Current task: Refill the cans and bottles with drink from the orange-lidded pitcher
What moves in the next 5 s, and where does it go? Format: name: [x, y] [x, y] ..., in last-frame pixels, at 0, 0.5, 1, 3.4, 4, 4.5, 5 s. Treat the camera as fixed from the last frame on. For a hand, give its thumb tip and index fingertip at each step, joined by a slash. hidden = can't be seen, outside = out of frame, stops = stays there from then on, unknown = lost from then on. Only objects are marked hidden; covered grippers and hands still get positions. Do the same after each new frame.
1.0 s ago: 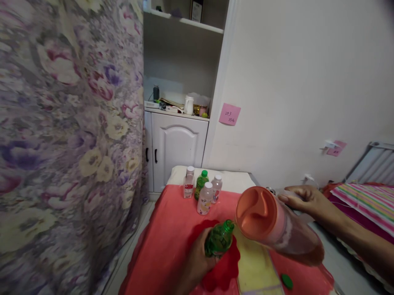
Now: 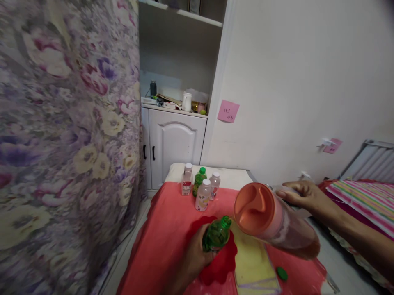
clear pitcher with orange lid: [278, 225] [278, 224] [279, 224] [277, 229] [270, 231] [271, 222] [263, 218]
left hand: [220, 254]/[218, 227] [221, 254]/[218, 227] [220, 254]/[218, 227] [224, 255]/[219, 227] [225, 253]/[220, 226] [222, 248]/[217, 222] [221, 242]/[213, 220]
right hand: [276, 191]/[295, 204] [275, 191]/[294, 203] [274, 191]/[294, 203] [273, 195]/[290, 207] [281, 200]/[298, 216] [299, 214]/[307, 233] [290, 220]/[295, 237]

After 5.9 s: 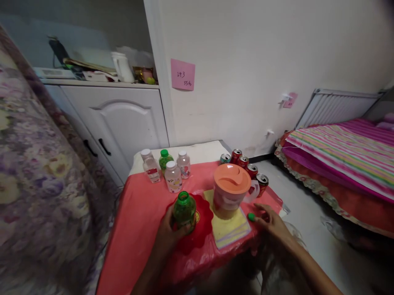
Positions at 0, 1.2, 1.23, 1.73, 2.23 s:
green plastic bottle: [184, 212] [185, 222] stops
green bottle cap: [251, 217] [186, 201] stops
left hand: [191, 222]/[183, 204] [190, 235]/[187, 206] stops
right hand: [254, 216]/[254, 205] [189, 206]/[180, 199] [189, 206]/[179, 201] [185, 205]/[183, 201] [188, 206]/[179, 194]

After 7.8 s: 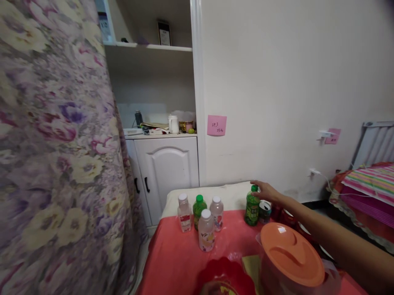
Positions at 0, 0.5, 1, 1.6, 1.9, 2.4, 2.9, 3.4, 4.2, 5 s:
clear bottle with white and yellow label: [206, 231] [206, 231] [205, 235] [209, 234] [207, 241] outside outside outside outside outside
white bottle cap: [206, 214] [206, 214] [209, 215] [213, 217] [216, 218] outside outside outside outside outside
right hand: [251, 192]/[250, 185] [240, 202]/[234, 195] [208, 228]/[204, 218] [209, 232]/[208, 222] [221, 237]/[212, 223] outside outside outside outside outside

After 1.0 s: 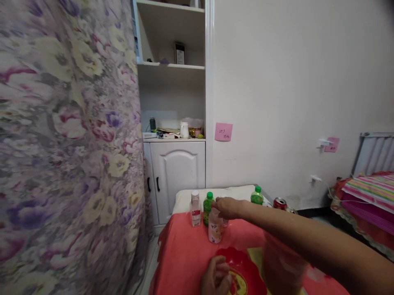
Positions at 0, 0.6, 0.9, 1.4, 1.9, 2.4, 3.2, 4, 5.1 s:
clear bottle with white and yellow label: [215, 226] [218, 226] [219, 227] [237, 275] [243, 289] [247, 293] [249, 290] [252, 294] [242, 290]
white bottle cap: [218, 208] [223, 208] [226, 208] [257, 263] outside outside outside outside outside
right hand: [219, 218]/[215, 210] [220, 221]/[218, 213] [232, 221]/[224, 210] [265, 284]/[251, 255] outside/[274, 284] outside/[278, 294] outside/[279, 283] outside/[283, 282] outside/[291, 277]

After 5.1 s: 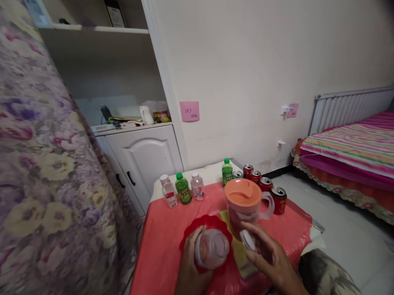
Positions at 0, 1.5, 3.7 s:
clear bottle with white and yellow label: [211, 249] [196, 238] hidden
white bottle cap: [248, 240] [275, 234] [274, 239]
left hand: [211, 261]/[200, 231] [207, 244]/[197, 233] unknown
right hand: [247, 251]/[240, 228] [277, 239]/[274, 228] [270, 204]/[266, 203]

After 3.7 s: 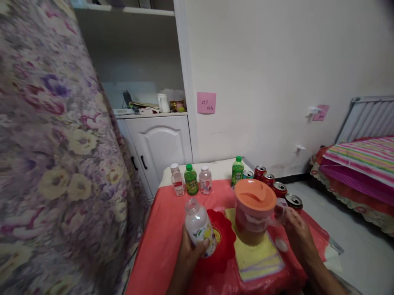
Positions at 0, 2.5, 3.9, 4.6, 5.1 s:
clear pitcher with orange lid: [253, 211] [255, 222] [255, 220] [255, 217] [258, 214]
right hand: [282, 210]/[277, 209] [259, 189]/[275, 200] [254, 185]/[271, 196] [253, 182]/[273, 191] [256, 180]/[273, 188]

